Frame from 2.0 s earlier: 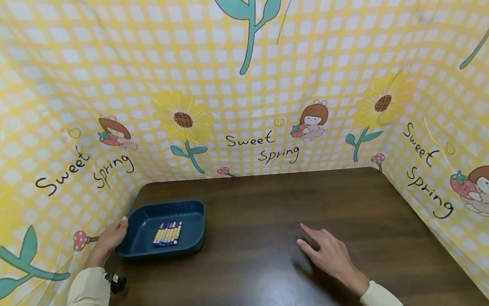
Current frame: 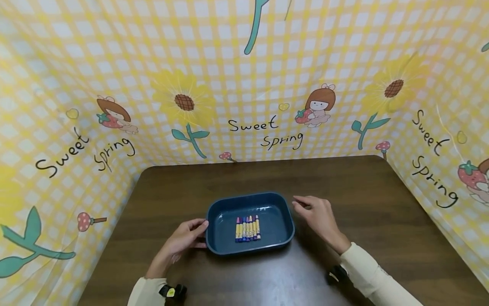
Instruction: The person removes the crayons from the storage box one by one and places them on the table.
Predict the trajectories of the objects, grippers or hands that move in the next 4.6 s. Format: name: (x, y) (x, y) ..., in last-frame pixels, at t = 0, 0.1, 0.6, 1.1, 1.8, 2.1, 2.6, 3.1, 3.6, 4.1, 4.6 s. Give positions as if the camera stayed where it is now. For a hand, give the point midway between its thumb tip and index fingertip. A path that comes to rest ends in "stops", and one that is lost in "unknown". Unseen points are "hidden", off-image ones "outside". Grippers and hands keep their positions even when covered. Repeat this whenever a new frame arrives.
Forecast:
pale pink crayon: (258, 227) (258, 227) (258, 227) (258, 227) (260, 228) (262, 228) (264, 230) (266, 225) (279, 212) (315, 210) (337, 220)
right hand: (284, 200) (277, 198) (252, 209) (249, 220) (247, 220) (250, 221) (255, 224) (256, 221) (267, 206) (304, 202) (325, 213)

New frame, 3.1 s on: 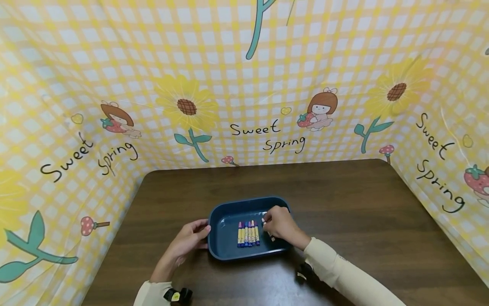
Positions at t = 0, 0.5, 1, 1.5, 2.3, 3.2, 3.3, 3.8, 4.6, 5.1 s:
pale pink crayon: (268, 229) (281, 216) (318, 214) (339, 225) (339, 229) (329, 229) stops
right hand: (258, 225) (269, 210) (306, 206) (328, 217) (328, 224) (328, 225) (328, 225) (328, 219) (315, 207) (297, 200)

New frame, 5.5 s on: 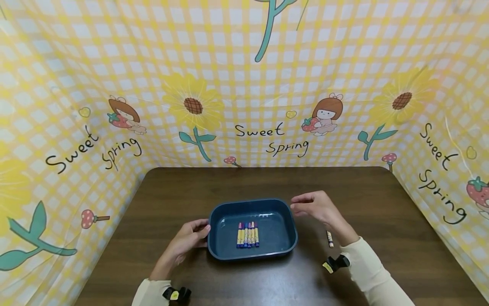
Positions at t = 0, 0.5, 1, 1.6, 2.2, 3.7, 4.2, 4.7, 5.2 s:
purple crayon: (257, 235) (257, 235) (257, 235) (257, 235) (258, 234) (259, 228) (262, 229) (265, 225) (269, 222)
right hand: (283, 203) (264, 207) (247, 215) (247, 223) (248, 227) (247, 229) (251, 225) (253, 218) (258, 215)

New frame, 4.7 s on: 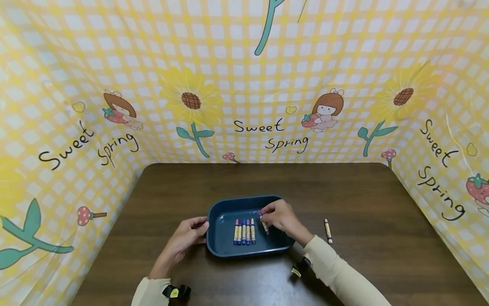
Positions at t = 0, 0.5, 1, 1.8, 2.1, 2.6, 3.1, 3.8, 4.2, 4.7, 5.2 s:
purple crayon: (264, 222) (268, 220) (274, 218) (290, 215) (296, 216) (307, 218) (319, 220) (333, 224) (339, 226) stops
right hand: (252, 215) (257, 212) (263, 211) (278, 207) (285, 207) (296, 209) (307, 211) (320, 215) (326, 217) stops

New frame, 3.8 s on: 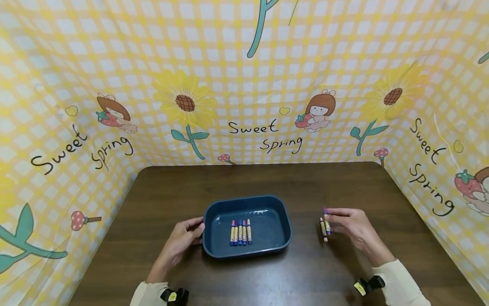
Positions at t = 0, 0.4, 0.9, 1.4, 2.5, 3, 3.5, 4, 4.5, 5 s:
purple crayon: (327, 222) (333, 224) (336, 227) (333, 227) (329, 229) stops
right hand: (315, 213) (321, 216) (324, 219) (321, 220) (318, 223) (317, 224) (319, 223) (321, 215) (315, 207) (306, 203)

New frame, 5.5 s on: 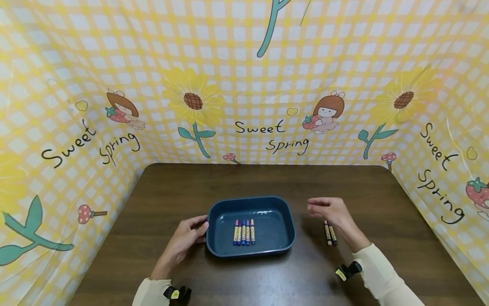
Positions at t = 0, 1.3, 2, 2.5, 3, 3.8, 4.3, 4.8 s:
right hand: (299, 203) (265, 205) (246, 212) (244, 218) (245, 220) (245, 226) (245, 228) (246, 234)

